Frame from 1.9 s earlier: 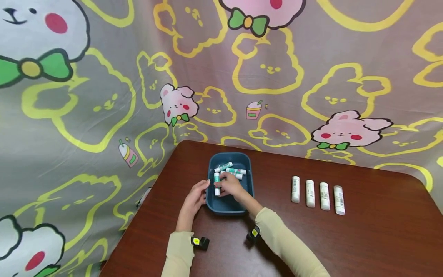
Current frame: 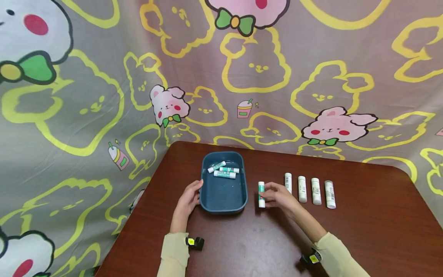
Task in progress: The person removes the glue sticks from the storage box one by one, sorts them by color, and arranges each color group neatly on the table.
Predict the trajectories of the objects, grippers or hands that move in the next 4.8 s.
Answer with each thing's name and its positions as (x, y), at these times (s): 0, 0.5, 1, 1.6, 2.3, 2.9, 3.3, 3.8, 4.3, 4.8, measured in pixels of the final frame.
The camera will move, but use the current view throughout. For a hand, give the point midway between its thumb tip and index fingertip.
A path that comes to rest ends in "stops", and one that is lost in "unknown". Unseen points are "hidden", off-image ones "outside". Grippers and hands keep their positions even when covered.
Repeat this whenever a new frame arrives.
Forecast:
small green and white glue stick: (262, 195) (269, 202) (277, 208) (282, 212) (282, 214) (282, 213) stops
right hand: (260, 192) (268, 199) (277, 205) (282, 209) (283, 211) (287, 206) (284, 186) (273, 178) (264, 174) (254, 171)

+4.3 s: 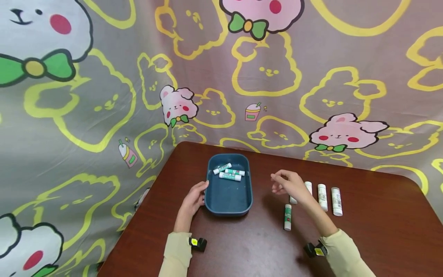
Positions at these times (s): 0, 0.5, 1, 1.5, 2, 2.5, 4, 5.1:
large green and white glue stick: (230, 176) (230, 176) (230, 176) (230, 176) (230, 176) (230, 176) (230, 176) (213, 186)
right hand: (271, 178) (261, 174) (256, 170) (246, 169) (241, 168) (236, 167) (224, 176) (211, 186)

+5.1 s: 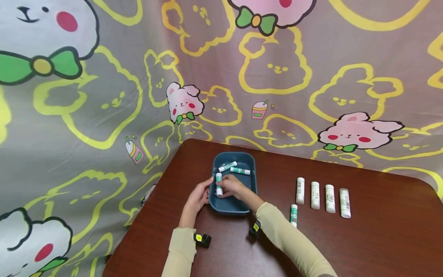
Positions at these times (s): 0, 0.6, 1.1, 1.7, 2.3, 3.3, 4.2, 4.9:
large green and white glue stick: (219, 184) (220, 187) (230, 184) (249, 184) (272, 189) (303, 210) (315, 223) (318, 224)
right hand: (216, 184) (217, 184) (228, 179) (245, 178) (266, 182) (298, 204) (313, 218) (316, 219)

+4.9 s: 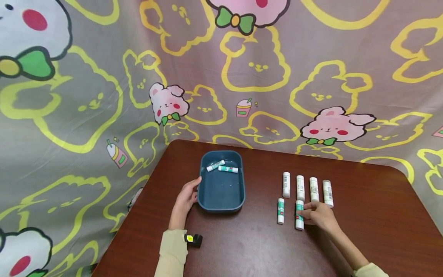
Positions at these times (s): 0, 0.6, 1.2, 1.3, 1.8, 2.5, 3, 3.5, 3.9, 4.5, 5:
medium green and white glue stick: (228, 168) (228, 168) (228, 168) (228, 168) (228, 168) (228, 168) (228, 168) (228, 168) (225, 170) (222, 176) (207, 184)
right hand: (301, 211) (306, 204) (302, 180) (298, 178) (277, 169) (254, 163) (241, 164) (231, 166) (226, 166) (221, 166) (216, 174)

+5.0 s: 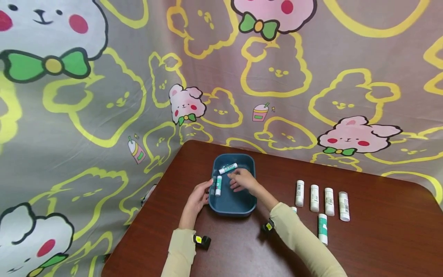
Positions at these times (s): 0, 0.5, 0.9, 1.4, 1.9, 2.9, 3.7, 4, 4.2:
medium green and white glue stick: (219, 185) (219, 186) (219, 186) (219, 186) (225, 183) (248, 182) (276, 183) (286, 185) (291, 187)
right hand: (229, 177) (222, 182) (221, 180) (217, 184) (223, 182) (248, 179) (275, 180) (285, 182) (290, 183)

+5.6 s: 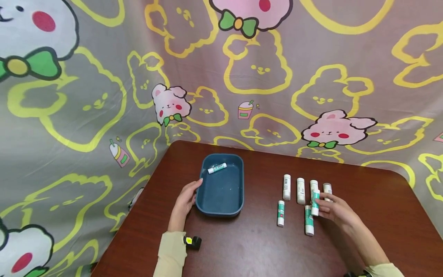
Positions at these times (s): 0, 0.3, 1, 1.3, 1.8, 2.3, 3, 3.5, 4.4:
medium green and white glue stick: (315, 202) (321, 211) (321, 218) (320, 219) (320, 221) (316, 221) (316, 221) (316, 221) hidden
right hand: (316, 199) (321, 208) (324, 215) (321, 215) (321, 217) (329, 198) (299, 173) (288, 170) (268, 164)

